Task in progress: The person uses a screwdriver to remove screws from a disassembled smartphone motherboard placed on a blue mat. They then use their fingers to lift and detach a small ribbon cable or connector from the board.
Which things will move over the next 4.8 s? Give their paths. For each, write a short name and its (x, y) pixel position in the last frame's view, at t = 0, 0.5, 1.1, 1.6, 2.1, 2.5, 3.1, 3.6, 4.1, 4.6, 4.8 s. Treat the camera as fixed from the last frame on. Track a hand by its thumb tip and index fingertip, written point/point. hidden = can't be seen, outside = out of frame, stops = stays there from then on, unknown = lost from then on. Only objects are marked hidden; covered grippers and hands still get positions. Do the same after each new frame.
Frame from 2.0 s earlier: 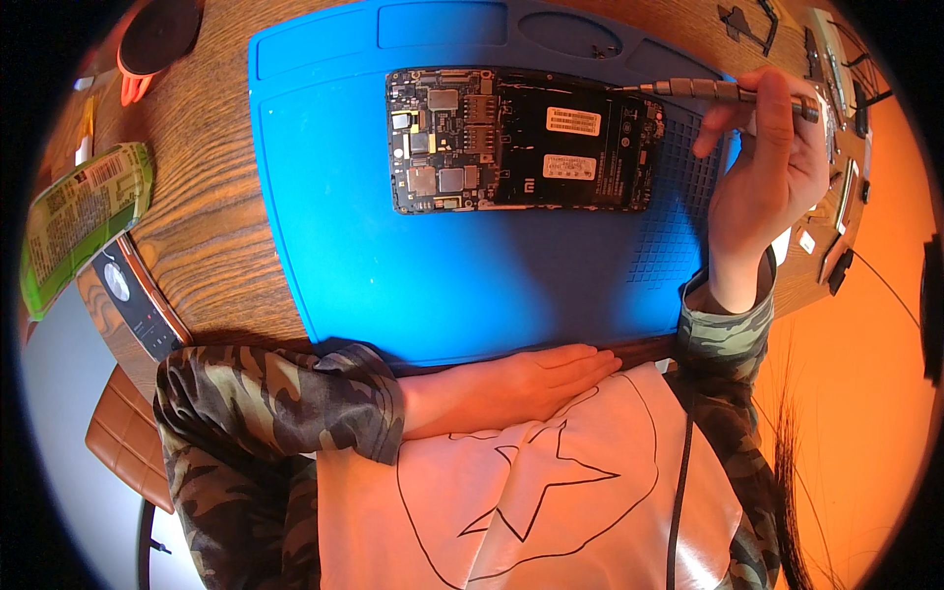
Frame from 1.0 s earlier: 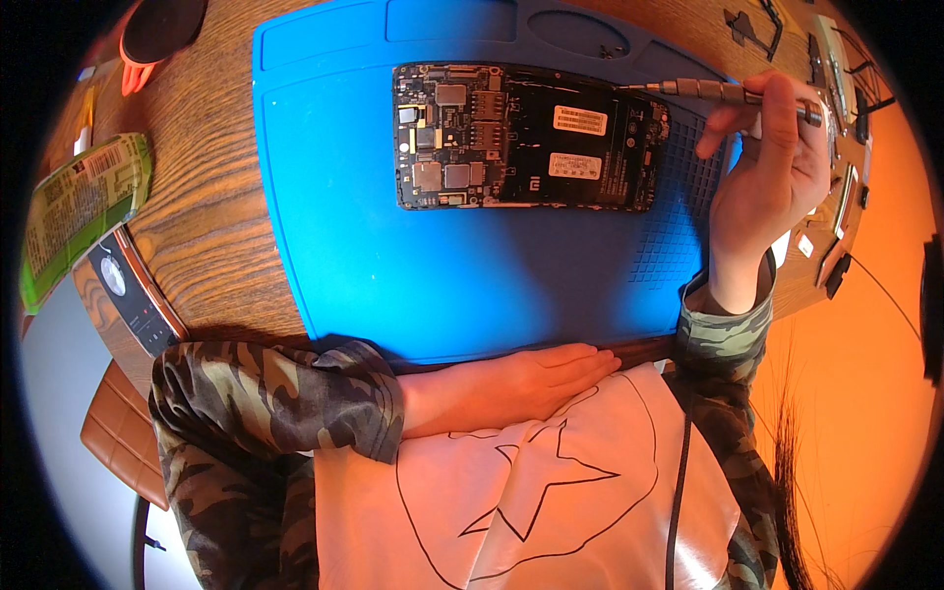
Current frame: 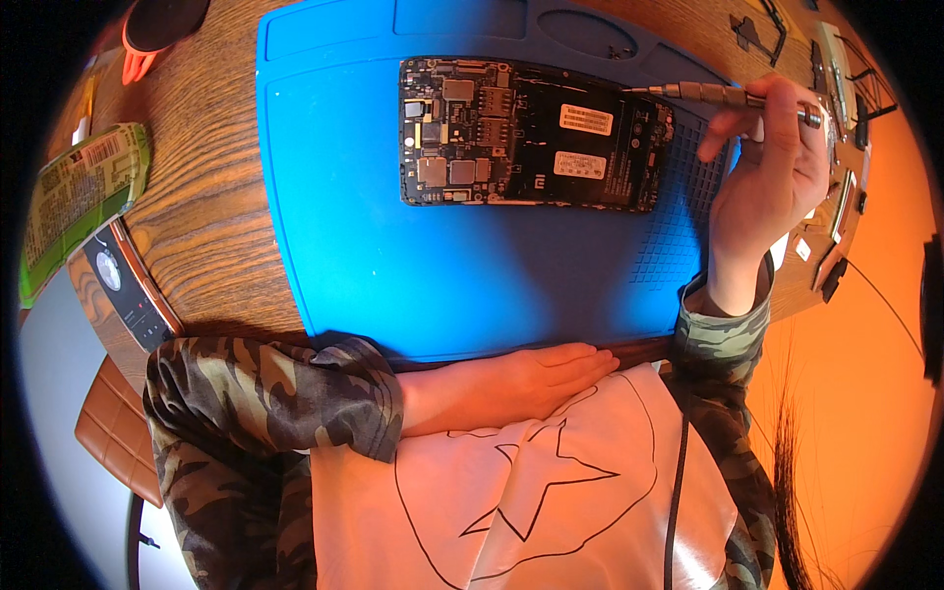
gray metal precision screwdriver: (726, 94) (728, 95) (730, 94) (727, 94) (728, 92) (727, 91) (728, 92) (727, 95) (734, 104) (737, 86) (727, 55)
right hand: (790, 99)/(756, 83) (794, 98)/(760, 83) (792, 99)/(759, 84) (797, 98)/(758, 79) (794, 98)/(750, 77) (793, 100)/(751, 76) (793, 98)/(750, 77) (791, 96)/(755, 76) (759, 89)/(751, 68) (748, 70)/(743, 44) (751, 67)/(735, 33)

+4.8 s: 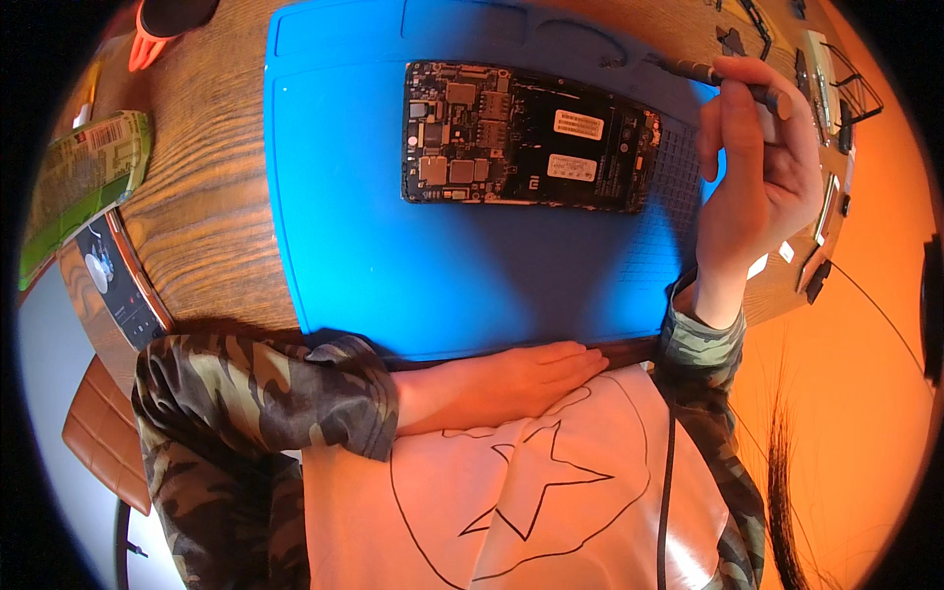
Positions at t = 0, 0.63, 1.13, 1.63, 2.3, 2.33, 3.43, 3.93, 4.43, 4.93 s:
gray metal precision screwdriver: (720, 78) (733, 121) (718, 113) (731, 116) (714, 107) (713, 106) (710, 107) (715, 108) (713, 110) (720, 101)
right hand: (742, 91)/(730, 58) (747, 113)/(733, 96) (724, 104)/(717, 94) (753, 109)/(729, 89) (753, 99)/(713, 82) (754, 99)/(714, 82) (748, 99)/(709, 81) (753, 101)/(713, 80) (727, 96)/(720, 74) (699, 81)/(717, 75)

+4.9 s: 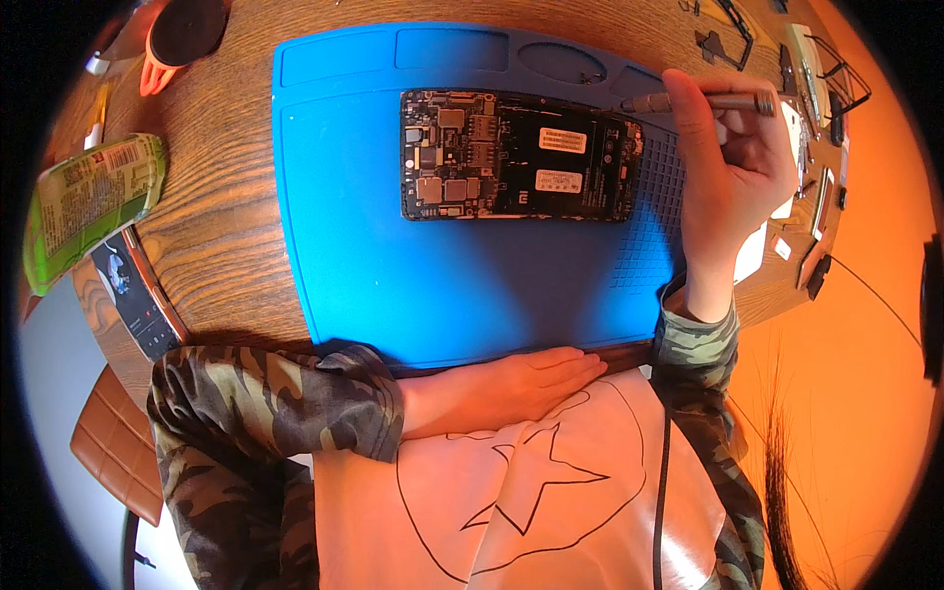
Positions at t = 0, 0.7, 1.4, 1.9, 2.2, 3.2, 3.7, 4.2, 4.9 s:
gray metal precision screwdriver: (689, 102) (687, 119) (683, 105) (657, 89) (626, 58) (616, 20) (637, 40) (638, 39) (631, 35)
left hand: (531, 385)/(593, 367) (539, 385)/(591, 364) (532, 388)/(595, 365) (523, 369)/(584, 353) (525, 362)/(579, 341) (514, 345)/(583, 335) (517, 351)/(583, 338) stops
right hand: (668, 84)/(684, 76) (662, 95)/(696, 95) (680, 89)/(707, 64) (645, 66)/(659, 59) (619, 36)/(622, 32) outside (611, 8)/(630, 22) (614, 21)/(625, 33) outside/(643, 10)

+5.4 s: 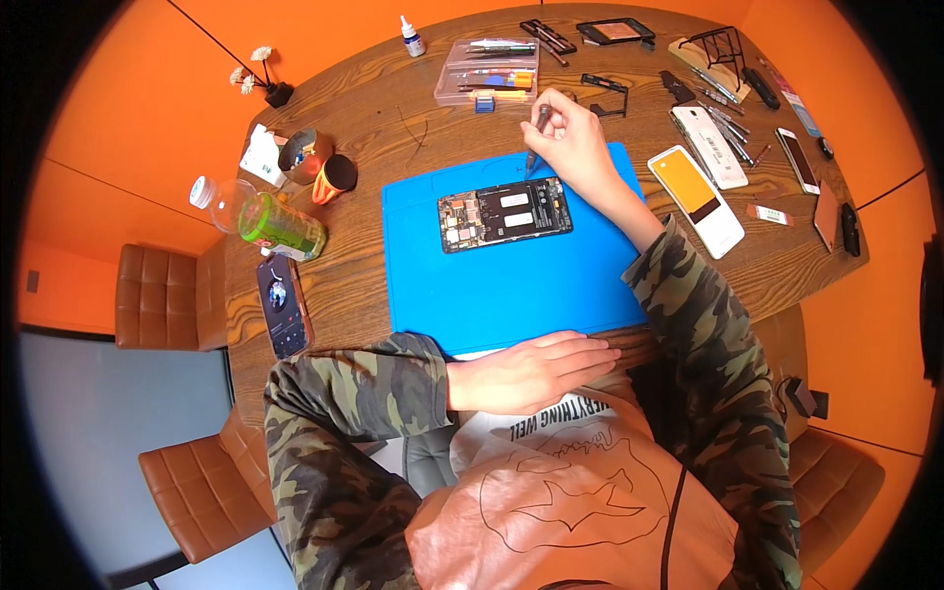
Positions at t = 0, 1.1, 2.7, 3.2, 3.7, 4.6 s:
gray metal precision screwdriver: (537, 139) (524, 138) (529, 140) (523, 146) (546, 110) (537, 128)
right hand: (514, 125)/(529, 122) (517, 137)/(519, 131) (510, 131)/(533, 136) (504, 140)/(523, 140) (539, 98)/(538, 98) (527, 111)/(534, 118)

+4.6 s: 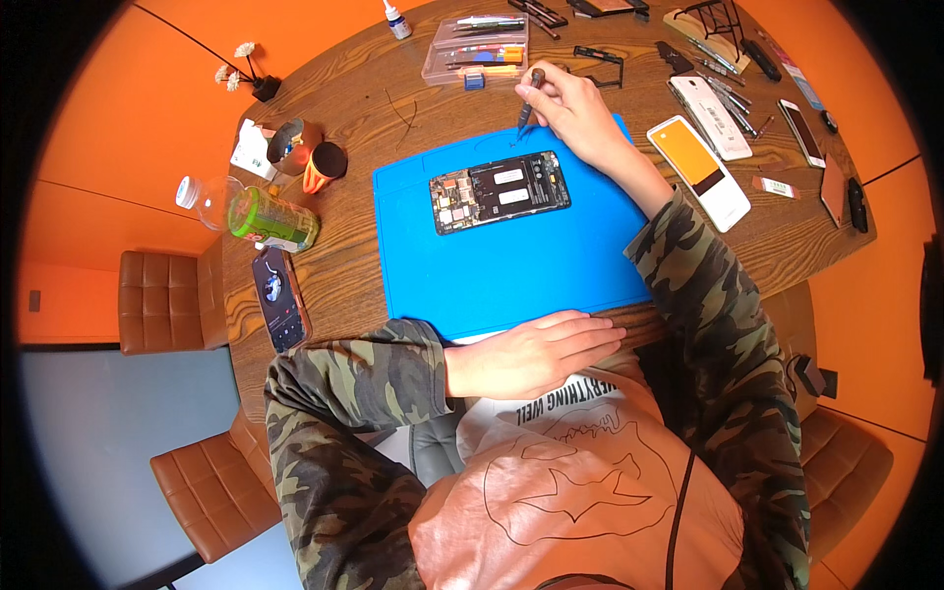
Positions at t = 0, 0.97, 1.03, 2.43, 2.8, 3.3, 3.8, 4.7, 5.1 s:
gray metal precision screwdriver: (528, 105) (552, 166) (552, 166) (549, 170) stops
right hand: (517, 87)/(525, 94) (542, 146)/(548, 154) (540, 148)/(546, 156) (537, 150)/(546, 157) (539, 149)/(545, 157) (538, 149)/(546, 157) (533, 154)/(535, 160) (530, 164)/(529, 171) (532, 157)/(534, 171)

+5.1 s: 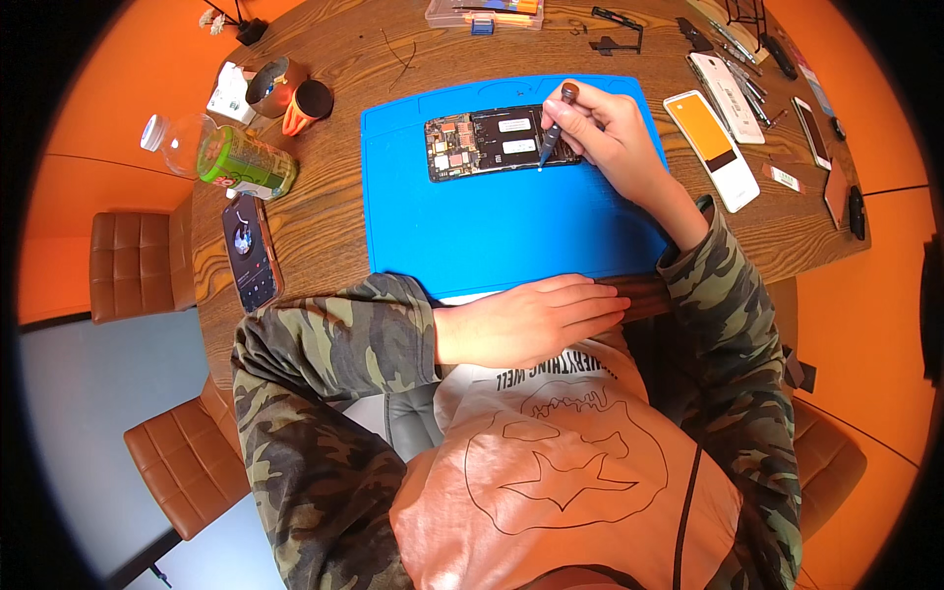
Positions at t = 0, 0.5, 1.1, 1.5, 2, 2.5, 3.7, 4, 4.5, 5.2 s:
right hand: (545, 108)/(543, 125) (560, 85)/(552, 112) stops

